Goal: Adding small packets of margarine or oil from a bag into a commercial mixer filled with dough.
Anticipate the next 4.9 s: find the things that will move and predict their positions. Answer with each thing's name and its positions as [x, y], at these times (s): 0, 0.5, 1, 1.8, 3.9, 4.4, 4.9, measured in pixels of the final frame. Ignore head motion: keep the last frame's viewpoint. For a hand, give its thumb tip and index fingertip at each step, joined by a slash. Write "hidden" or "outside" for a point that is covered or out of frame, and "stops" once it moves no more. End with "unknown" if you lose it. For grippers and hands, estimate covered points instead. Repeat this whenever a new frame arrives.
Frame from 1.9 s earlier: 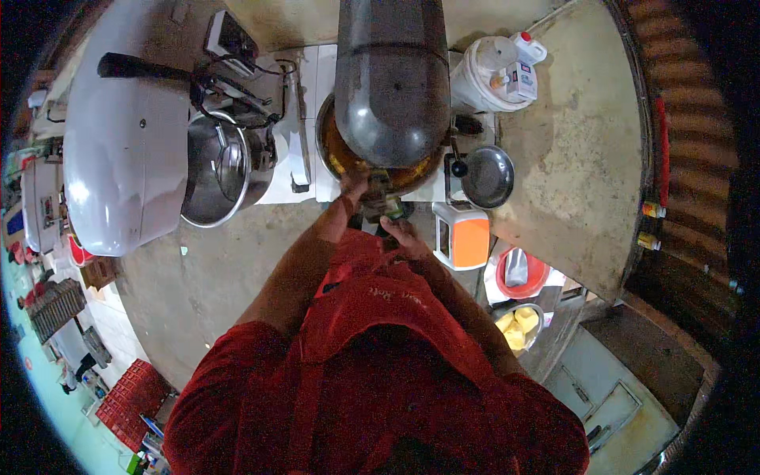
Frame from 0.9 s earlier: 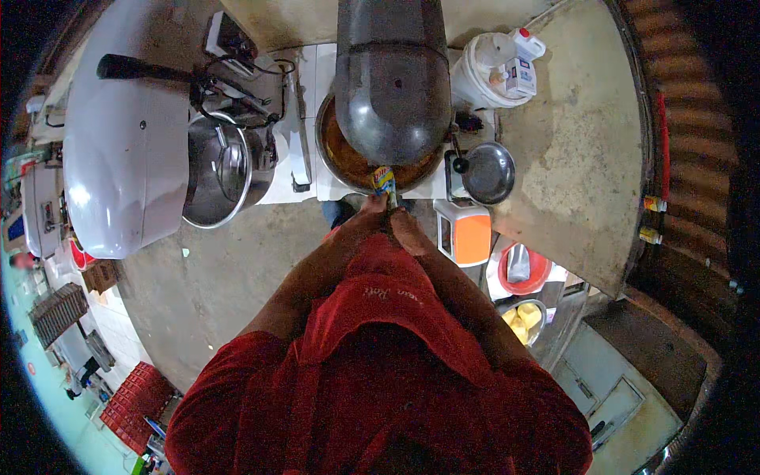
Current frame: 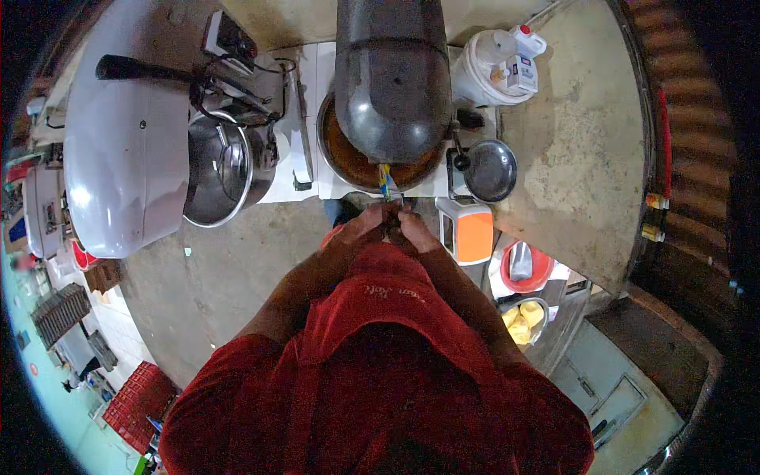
squeezed yellow-green pouch: [387, 185] [381, 178] [387, 180] [386, 187] [398, 192] [394, 195] [400, 206]
left hand: [391, 208]/[394, 208] [389, 189]/[392, 187] [390, 188]/[393, 184] [373, 167]/[380, 171] [399, 242]/[398, 234] [402, 234]/[402, 231] [395, 239]/[389, 233]
right hand: [391, 216]/[391, 218] [391, 212]/[391, 207] [384, 206]/[385, 196] [387, 205]/[383, 216] [386, 193]/[381, 203] [387, 181]/[382, 192] [388, 180]/[389, 183]

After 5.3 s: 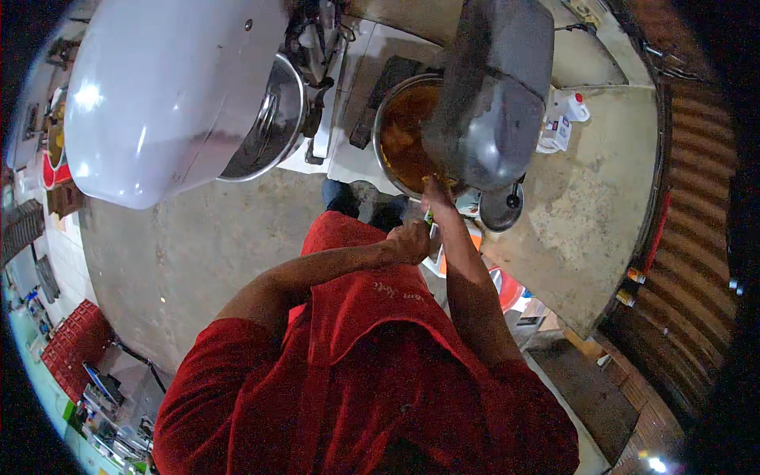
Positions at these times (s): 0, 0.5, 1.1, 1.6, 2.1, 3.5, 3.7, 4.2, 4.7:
squeezed yellow-green pouch: [429, 214] [429, 183] [444, 169] [273, 171] [134, 213] [60, 169] [60, 169] hidden hidden
full yellow-green Pomas pouch: hidden hidden hidden hidden hidden hidden hidden [49, 209] [65, 207]
left hand: [427, 237]/[420, 231] [429, 245]/[427, 237] [279, 276]/[284, 280] [233, 312]/[237, 307] [104, 265]/[108, 259] [52, 252]/[56, 251] [52, 248]/[55, 247] [56, 224]/[59, 225] [73, 207]/[73, 206]
right hand: [431, 175]/[426, 185] [420, 190]/[419, 202] [430, 199]/[440, 195] [234, 221]/[239, 209] [94, 261]/[97, 253] [46, 184]/[49, 178] [53, 199]/[56, 191] [53, 204]/[57, 196] [59, 226]/[61, 222]

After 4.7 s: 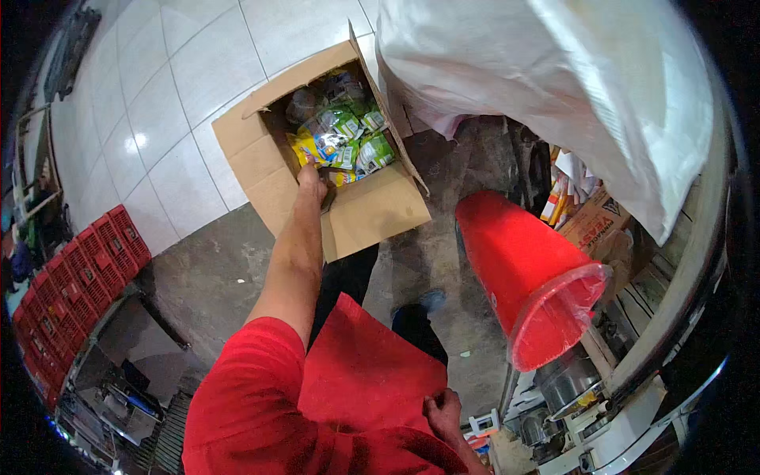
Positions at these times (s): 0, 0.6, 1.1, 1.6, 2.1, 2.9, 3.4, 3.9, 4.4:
full yellow-green Pomas pouch: [309, 150] [303, 123] outside outside outside outside outside outside outside
black-handled scissors: hidden hidden hidden [635, 406] [635, 406] [637, 406] [645, 380] outside outside
left hand: [312, 155]/[318, 159] [315, 152]/[313, 163] [360, 470]/[351, 466] outside outside outside outside outside outside
right hand: [428, 399]/[439, 395] [405, 371]/[411, 363] outside/[409, 468] outside outside [629, 413]/[625, 407] [636, 385]/[638, 380] [494, 474]/[488, 474] outside

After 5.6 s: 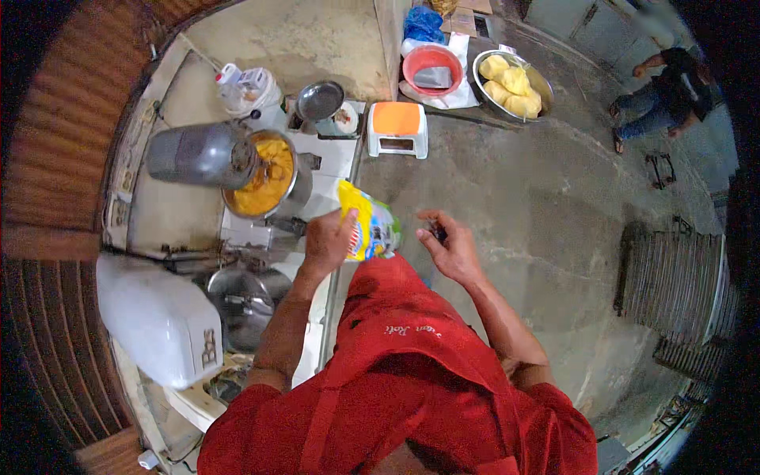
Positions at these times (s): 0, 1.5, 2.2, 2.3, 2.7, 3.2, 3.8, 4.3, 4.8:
full yellow-green Pomas pouch: [368, 228] [308, 98] [311, 97] stops
black-handled scissors: [437, 232] [427, 138] [415, 135] [411, 131] [401, 121] [402, 129] [399, 138] [419, 150] [414, 151]
left hand: [355, 213]/[349, 225] [298, 99]/[292, 104] [300, 100]/[295, 105] [305, 96]/[299, 102] [307, 95]/[299, 99] [294, 95]/[297, 102] [327, 148]/[320, 148] [311, 152]/[305, 149] [307, 152]/[303, 148]
right hand: [422, 233]/[424, 219] [421, 134]/[424, 136] [409, 131]/[412, 133] [406, 129]/[410, 130] [398, 119]/[400, 119] [398, 127]/[402, 129] [397, 136]/[399, 136] [414, 147]/[415, 148] [409, 148]/[410, 149]

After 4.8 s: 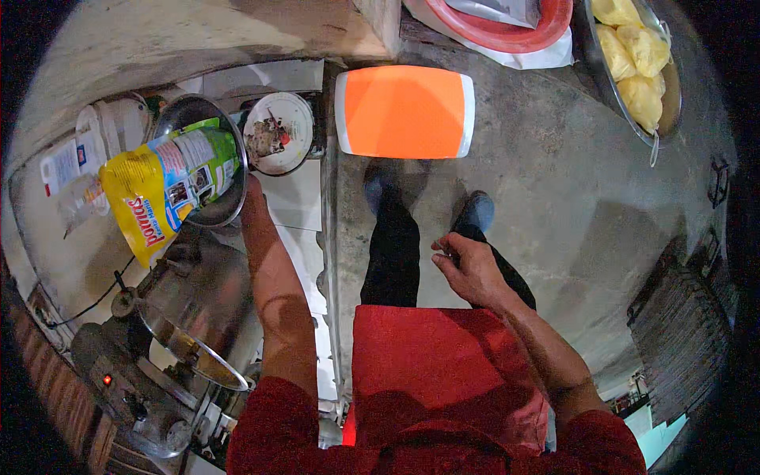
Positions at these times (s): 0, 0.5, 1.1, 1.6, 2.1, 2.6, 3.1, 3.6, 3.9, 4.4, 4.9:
black-handled scissors: [449, 254] [444, 254] [443, 252] [445, 248] [446, 247] [471, 270] [492, 294] [493, 290] [492, 287] [484, 282] [466, 315]
left hand: [245, 169]/[236, 164] [243, 168]/[236, 164] [241, 168]/[234, 166] [240, 168]/[233, 168] [248, 174]/[238, 168] [151, 231]/[113, 234] [141, 203]/[150, 219] [133, 202]/[140, 220] [138, 197]/[148, 219] [146, 208]/[145, 216] [141, 198]/[150, 199]
right hand: [439, 258]/[441, 247] [436, 257]/[439, 246] [435, 256]/[437, 246] [436, 256]/[439, 245] [437, 252]/[439, 240] [460, 276]/[463, 262] [483, 298]/[486, 284] [482, 298]/[485, 281] [483, 293]/[485, 277] [473, 288]/[476, 271] [463, 328]/[452, 300]

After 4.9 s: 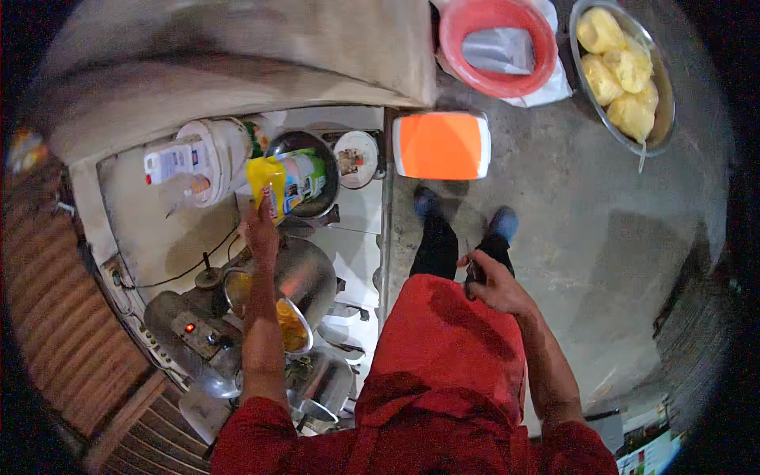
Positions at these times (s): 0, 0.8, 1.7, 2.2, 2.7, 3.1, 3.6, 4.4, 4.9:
full yellow-green Pomas pouch: [285, 183] [289, 444] outside outside outside outside outside outside outside
black-handled scissors: [474, 274] outside outside outside outside outside outside outside outside
left hand: [265, 197]/[266, 199] [276, 466]/[267, 457] outside outside outside outside outside outside outside
right hand: [473, 283]/[465, 265] outside outside outside outside outside outside outside outside

